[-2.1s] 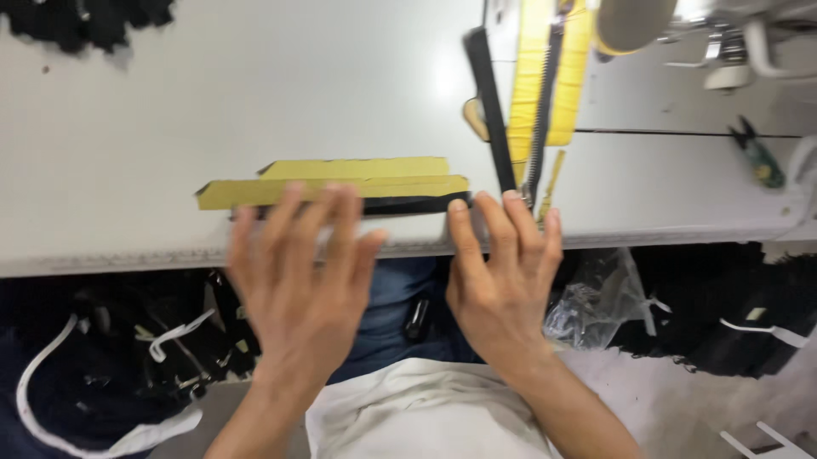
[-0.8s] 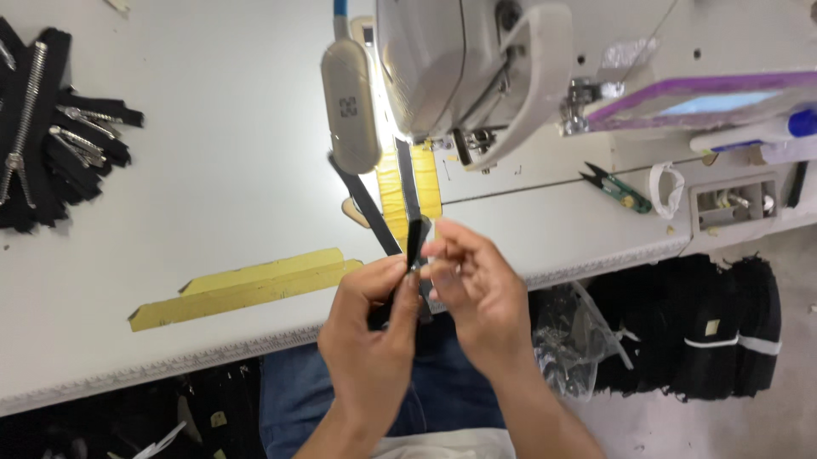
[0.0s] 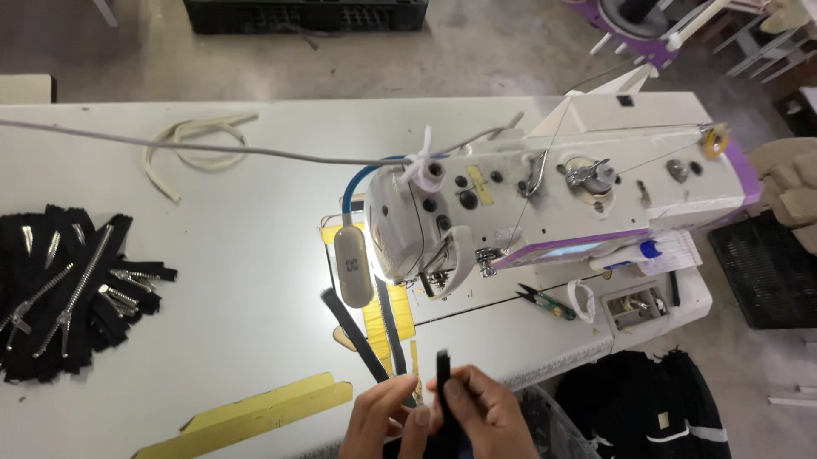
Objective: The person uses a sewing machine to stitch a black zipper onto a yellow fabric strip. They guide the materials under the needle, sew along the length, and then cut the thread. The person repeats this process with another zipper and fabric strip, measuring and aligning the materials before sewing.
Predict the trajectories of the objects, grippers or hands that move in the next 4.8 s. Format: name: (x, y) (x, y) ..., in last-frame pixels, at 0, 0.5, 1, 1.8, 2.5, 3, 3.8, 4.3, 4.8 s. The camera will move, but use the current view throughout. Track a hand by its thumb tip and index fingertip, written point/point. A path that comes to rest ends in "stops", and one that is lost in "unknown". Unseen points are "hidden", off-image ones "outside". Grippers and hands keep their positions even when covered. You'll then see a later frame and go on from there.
black fabric strip: (446, 414) (422, 437) (407, 405) (393, 357) (406, 395) (405, 393) (402, 389) stops
left hand: (421, 409)/(419, 381) (424, 398)/(424, 404) (411, 356)/(412, 368) (347, 314)/(360, 310) (362, 318)/(367, 306) (367, 318)/(364, 329) (374, 333)/(365, 331) (371, 315)/(365, 315) (372, 325)/(366, 324)
right hand: (444, 382)/(426, 392) (427, 415)/(410, 413) (414, 372)/(406, 377) (381, 319)/(395, 310) (401, 318)/(393, 306) (406, 325)/(394, 325) (391, 312)/(376, 292) (391, 318)/(390, 320) (388, 317)/(387, 319)

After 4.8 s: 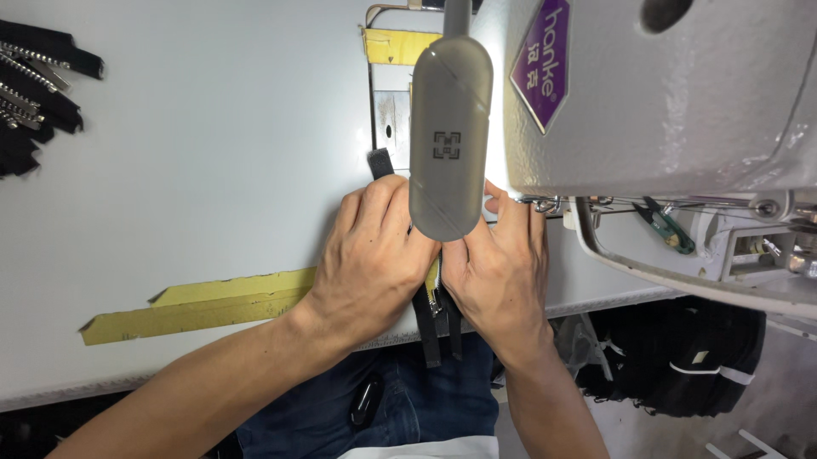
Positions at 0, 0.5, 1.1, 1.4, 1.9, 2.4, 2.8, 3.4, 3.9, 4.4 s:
black fabric strip: (453, 319) (453, 311) (452, 312) (451, 311) (450, 316) (452, 310) (445, 239) (449, 242) (455, 234) (447, 244)
black metal-toothed zipper: (425, 270) (425, 270) (425, 270) (425, 270) (425, 270) (425, 270) (425, 270) (425, 270) (432, 251) (419, 240)
left hand: (432, 218)/(424, 212) (421, 198)/(413, 198) (423, 208)/(405, 176) (417, 215)/(406, 193) (418, 203)/(417, 208) (415, 190)/(417, 183) (418, 194)/(424, 174) (418, 327)/(415, 306) (428, 332)/(454, 306) (437, 309)/(435, 293)
right hand: (458, 209)/(455, 209) (461, 211)/(455, 188) (462, 204)/(450, 166) (460, 210)/(454, 175) (453, 209)/(454, 189) (458, 207)/(456, 189) (431, 301)/(462, 268) (460, 331)/(453, 318) (457, 344)/(462, 330) (494, 303)/(503, 282)

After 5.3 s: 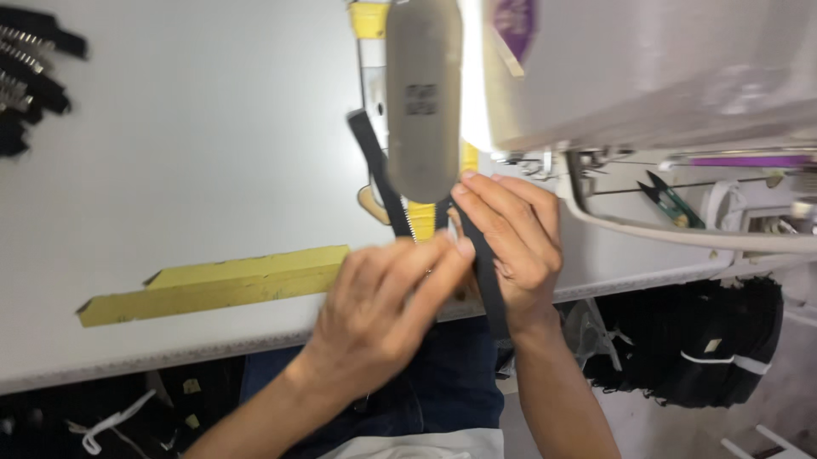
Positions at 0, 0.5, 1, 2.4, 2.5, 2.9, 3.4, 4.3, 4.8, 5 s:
black fabric strip: (470, 232) (449, 234) (451, 231) (457, 237) (454, 231) (449, 205) (461, 206) (461, 188) (458, 212) (450, 202)
black metal-toothed zipper: (411, 214) (409, 211) (418, 224) (426, 219) (423, 214) (420, 205) (416, 198) (433, 196) (414, 179) (415, 178)
left hand: (444, 277)/(461, 247) (421, 229)/(428, 211) (406, 190)/(421, 174) (424, 171)/(411, 160) (415, 161)/(413, 153) (395, 160)/(393, 107) (428, 257)/(434, 231) (445, 261)/(463, 239) (447, 236)/(431, 213) (439, 240)/(432, 213)
right hand: (457, 208)/(455, 191) (463, 218)/(438, 193) (462, 232)/(442, 198) (473, 223)/(454, 188) (473, 209)/(455, 188) (476, 202)/(446, 162) (458, 249)/(464, 237) (500, 226)/(476, 202) (464, 224)/(458, 211) (456, 226)/(441, 210)

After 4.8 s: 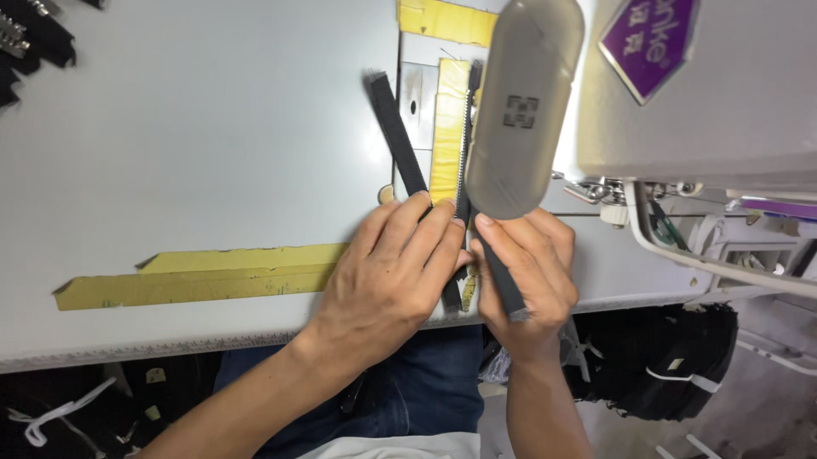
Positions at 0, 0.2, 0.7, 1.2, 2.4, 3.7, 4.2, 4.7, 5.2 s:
black fabric strip: (481, 223) (474, 211) (468, 222) (474, 207) (483, 198) (492, 251) (484, 252) (469, 247) (493, 228)
black metal-toothed zipper: (440, 185) (440, 184) (440, 201) (452, 208) (462, 205) (438, 166) (438, 167) (437, 114) (445, 126)
left hand: (472, 246)/(456, 221) (463, 250)/(457, 222) (443, 195)/(455, 182) (457, 180)/(427, 190) (456, 216)/(485, 169) (459, 204)/(433, 199) (450, 190)/(422, 216) (452, 164)/(464, 121) (467, 246)/(467, 216)
right hand: (486, 236)/(482, 222) (478, 236)/(464, 219) (472, 249)/(463, 221) (487, 263)/(468, 226) (511, 255)/(474, 220) (492, 266)/(475, 204) (509, 231)/(470, 204) (483, 212)/(494, 230) (490, 215)/(488, 205)

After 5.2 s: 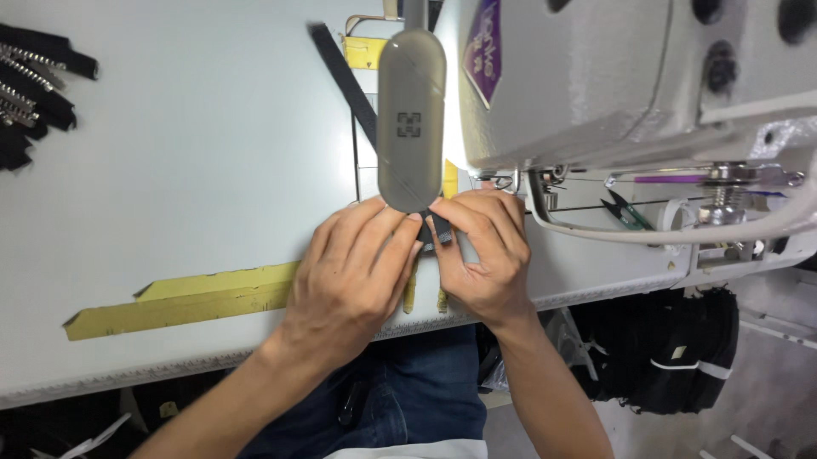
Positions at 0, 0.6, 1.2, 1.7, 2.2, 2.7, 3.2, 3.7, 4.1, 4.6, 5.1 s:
black fabric strip: (440, 224) (440, 223) (439, 222) (413, 120) (435, 224) (437, 223) (435, 223) (432, 202) (459, 197) (438, 170) (435, 175)
black metal-toothed zipper: (386, 140) (414, 156) (379, 136) (392, 130) (385, 136) (397, 142) (394, 142) (383, 101) (384, 95) (369, 90) (374, 96)
left hand: (416, 242)/(414, 216) (430, 208)/(443, 194) (424, 215)/(407, 223) (407, 211)/(410, 189) (389, 191)/(393, 203) (370, 201)/(394, 191) (357, 192)/(369, 214) (358, 186)/(370, 184) (383, 167)/(391, 145) (415, 202)/(420, 177) (415, 206)/(413, 180)
right hand: (440, 214)/(436, 205) (454, 226)/(443, 221) (462, 197)/(443, 192) (461, 210)/(420, 187) (469, 201)/(428, 188) (466, 203)/(436, 192) (464, 209)/(433, 191) (472, 172)/(471, 212) (454, 173)/(441, 162) (462, 173)/(440, 151) (451, 168)/(462, 150)

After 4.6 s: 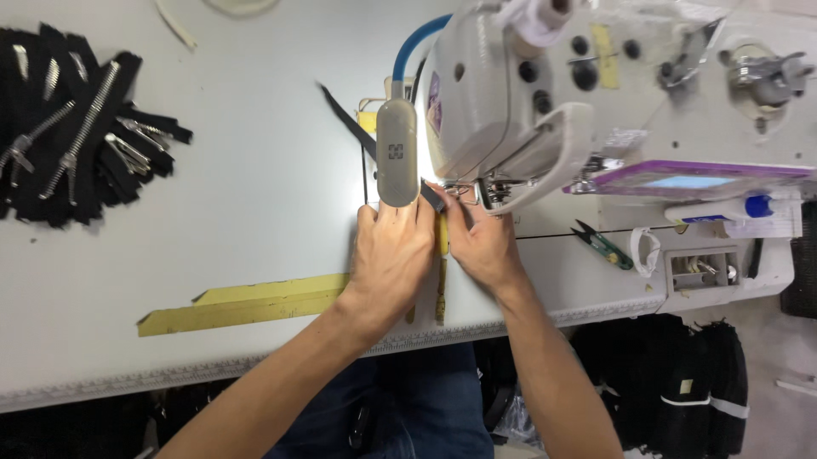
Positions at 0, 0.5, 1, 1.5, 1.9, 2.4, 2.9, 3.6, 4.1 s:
black fabric strip: (431, 198) (429, 202) (427, 205) (440, 210) (435, 206) (429, 201) (440, 200) (432, 208) (426, 214)
black metal-toothed zipper: (379, 143) (383, 148) (393, 155) (398, 156) (395, 155) (403, 172) (396, 149) (403, 164) (408, 201)
left hand: (416, 227)/(419, 206) (416, 231)/(414, 210) (410, 218)/(398, 210) (413, 200)/(405, 207) (399, 199)/(401, 195) (396, 193)/(385, 147) (389, 186)/(385, 166) (386, 108)/(389, 106) (383, 187)/(389, 168)
right hand: (447, 196)/(430, 181) (442, 197)/(450, 184) (452, 202)/(466, 197) (433, 228)/(438, 201) (428, 239)/(443, 197) (431, 241)/(441, 201) (430, 237)/(469, 204) (409, 240)/(424, 202) (437, 235)/(456, 211)

